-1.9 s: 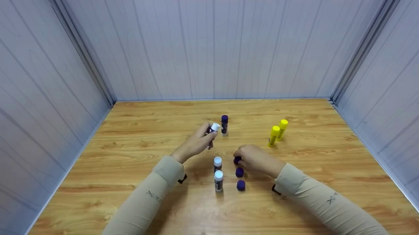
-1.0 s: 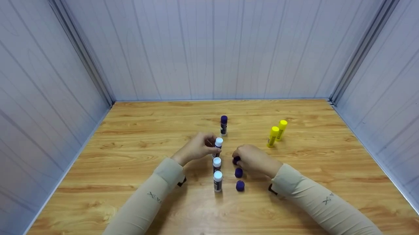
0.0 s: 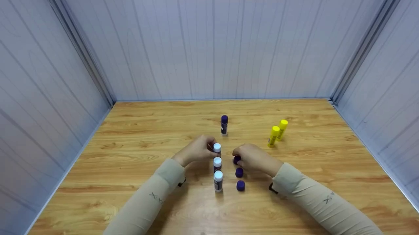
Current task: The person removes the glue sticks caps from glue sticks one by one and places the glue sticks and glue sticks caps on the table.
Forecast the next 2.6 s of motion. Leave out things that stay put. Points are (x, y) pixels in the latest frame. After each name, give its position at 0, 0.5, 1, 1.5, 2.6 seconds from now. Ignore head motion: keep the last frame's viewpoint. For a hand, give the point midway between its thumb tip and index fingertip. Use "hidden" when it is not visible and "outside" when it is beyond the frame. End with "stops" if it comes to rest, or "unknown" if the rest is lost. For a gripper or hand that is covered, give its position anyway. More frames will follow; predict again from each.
right hand: (234, 160) (235, 160) (232, 153) (224, 126) (223, 124)

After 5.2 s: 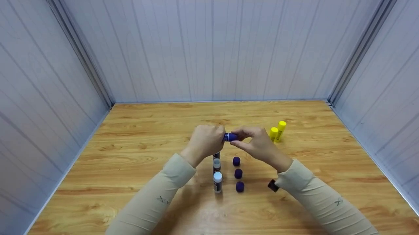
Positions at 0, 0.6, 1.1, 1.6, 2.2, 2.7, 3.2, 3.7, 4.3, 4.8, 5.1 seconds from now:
purple glue stick: (226, 137) (225, 138) (224, 140) (224, 140) (209, 132) (206, 125) (207, 122) (208, 122) (215, 129) (216, 140) (216, 141)
purple glue stick cap: (233, 137) (232, 139) (232, 140) (232, 140) (242, 137) (239, 138) (235, 145) (235, 150) stops
left hand: (217, 135) (216, 138) (216, 140) (215, 140) (200, 135) (209, 130) (208, 125) (209, 124) (216, 131) (216, 142) (216, 143)
right hand: (228, 138) (228, 139) (228, 141) (228, 141) (239, 138) (236, 137) (232, 146) (232, 149) stops

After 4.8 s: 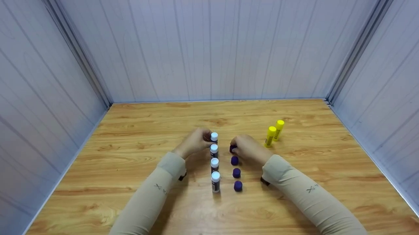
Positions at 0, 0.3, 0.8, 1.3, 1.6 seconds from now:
right hand: (231, 150) (230, 151) (230, 148) (229, 143) (239, 132)

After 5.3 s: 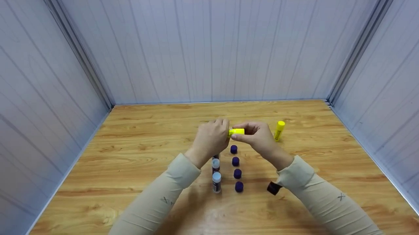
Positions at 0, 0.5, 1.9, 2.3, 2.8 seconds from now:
yellow glue stick: (232, 132) (230, 135) (223, 139) (206, 130) (205, 125)
yellow glue stick cap: (240, 131) (237, 134) (232, 140) (246, 134) (244, 135)
left hand: (224, 131) (219, 132) (216, 139) (197, 134) (201, 131)
right hand: (230, 131) (228, 134) (228, 140) (241, 134) (239, 134)

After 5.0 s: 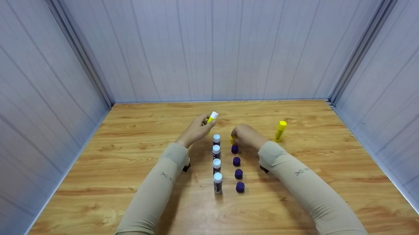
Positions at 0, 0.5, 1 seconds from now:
yellow glue stick: (211, 119) (216, 128) (216, 131)
left hand: (213, 119) (216, 128) (216, 131)

